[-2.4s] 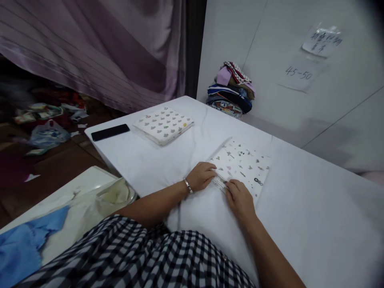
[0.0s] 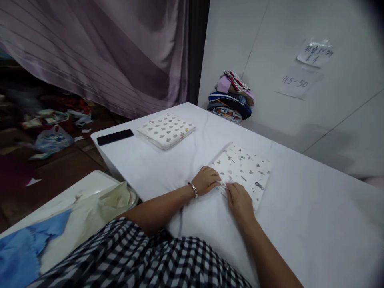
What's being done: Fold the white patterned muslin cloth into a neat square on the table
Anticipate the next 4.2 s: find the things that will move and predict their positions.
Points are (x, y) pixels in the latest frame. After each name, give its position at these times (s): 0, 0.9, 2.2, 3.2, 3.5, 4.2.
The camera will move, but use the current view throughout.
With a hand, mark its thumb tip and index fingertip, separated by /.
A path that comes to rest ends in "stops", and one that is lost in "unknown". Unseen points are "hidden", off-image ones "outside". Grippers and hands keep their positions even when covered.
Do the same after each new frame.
left hand: (221, 183)/(221, 182) (207, 177)/(211, 174) (204, 178)/(211, 173) (224, 184)/(222, 187) (230, 179)/(231, 177) (236, 190)/(241, 178)
right hand: (229, 190)/(226, 185) (234, 203)/(230, 193) (249, 215)/(244, 204) (243, 201)/(240, 191) (248, 188)/(243, 179) (245, 163)/(253, 159)

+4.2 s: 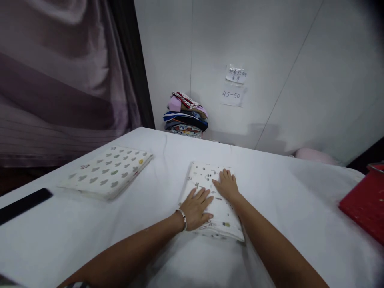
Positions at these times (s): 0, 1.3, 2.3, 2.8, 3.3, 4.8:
white muslin cloth with small mixed prints: (212, 196) (221, 208) (230, 215) (231, 210) (231, 210) (227, 219)
left hand: (212, 216)/(214, 198) (202, 218)/(193, 195) (198, 201)/(194, 199) (207, 176)/(202, 175) (208, 173)/(203, 173) (224, 192)/(222, 187)
right hand: (214, 179)/(220, 171) (260, 234)/(247, 222) (277, 255)/(267, 234) (266, 195)/(265, 192) (259, 188)/(259, 190) (230, 199)/(231, 186)

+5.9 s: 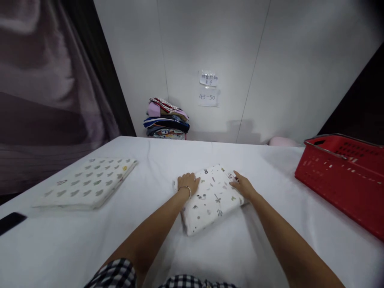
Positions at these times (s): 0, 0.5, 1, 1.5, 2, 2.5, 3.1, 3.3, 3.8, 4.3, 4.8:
white muslin cloth with small mixed prints: (211, 196) (209, 198) (209, 199) (208, 199) (207, 200) (212, 196) (216, 191) (215, 188) (215, 189) (214, 188) (217, 199)
left hand: (198, 178)/(194, 178) (195, 179)/(191, 176) (200, 186)/(195, 177) unknown
right hand: (231, 183)/(233, 172) (232, 176)/(232, 180) (227, 172)/(228, 176) (223, 171)/(225, 171) (215, 180)/(218, 171) (216, 214)/(212, 196) (239, 205)/(228, 198) (224, 226)/(218, 216) (224, 224)/(217, 215) (230, 222)/(217, 212) (244, 236)/(231, 221)

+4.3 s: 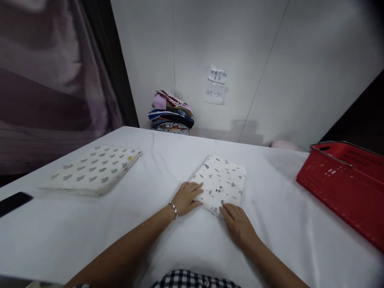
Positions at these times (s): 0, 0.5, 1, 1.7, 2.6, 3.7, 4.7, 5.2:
white muslin cloth with small mixed prints: (218, 184) (222, 195) (223, 198) (223, 199) (223, 198) (226, 188) (229, 185) (232, 182)
left hand: (201, 204)/(204, 192) (216, 203)/(215, 198) (214, 192)/(209, 180) (213, 192)/(210, 180) (213, 192)/(211, 180) (214, 203)/(214, 194) (195, 175)/(195, 174) (197, 185)/(206, 180)
right hand: (232, 218)/(220, 207) (246, 232)/(235, 217) (241, 172)/(240, 169) (237, 169)/(235, 171) (220, 167)/(220, 170) (239, 176)/(234, 168) (235, 219)/(231, 212) (255, 214)/(244, 205)

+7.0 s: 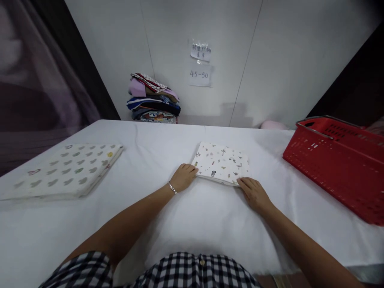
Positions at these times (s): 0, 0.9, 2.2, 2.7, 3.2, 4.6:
white muslin cloth with small mixed prints: (221, 163) (221, 170) (222, 177) (216, 176) stops
left hand: (195, 175)/(199, 172) (203, 181)/(204, 171) (203, 183)/(202, 171) (204, 186)/(201, 174) stops
right hand: (245, 188)/(236, 181) (226, 193)/(223, 177) (211, 154)/(214, 154) (201, 152)/(205, 155) (192, 149)/(198, 154) (190, 147)/(196, 153)

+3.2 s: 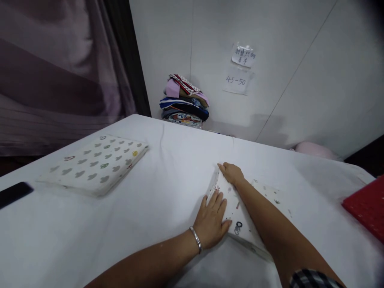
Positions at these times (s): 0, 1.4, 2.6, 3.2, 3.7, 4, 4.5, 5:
white muslin cloth with small mixed prints: (246, 208) (243, 207) (245, 206) (251, 207) (236, 203) (211, 200) (212, 204) (212, 204)
left hand: (231, 222)/(228, 201) (233, 222)/(228, 201) (231, 218)/(228, 200) (225, 205)/(222, 191) (204, 194)/(201, 178) (178, 199)/(173, 184) (192, 229)/(195, 225) (192, 232)/(197, 224)
right hand: (219, 165)/(223, 171) (216, 161)/(221, 169) (238, 198)/(240, 186) (289, 237)/(298, 229) (270, 233)/(277, 216) (245, 220)/(249, 203) (255, 246)/(246, 232) (254, 252)/(244, 235)

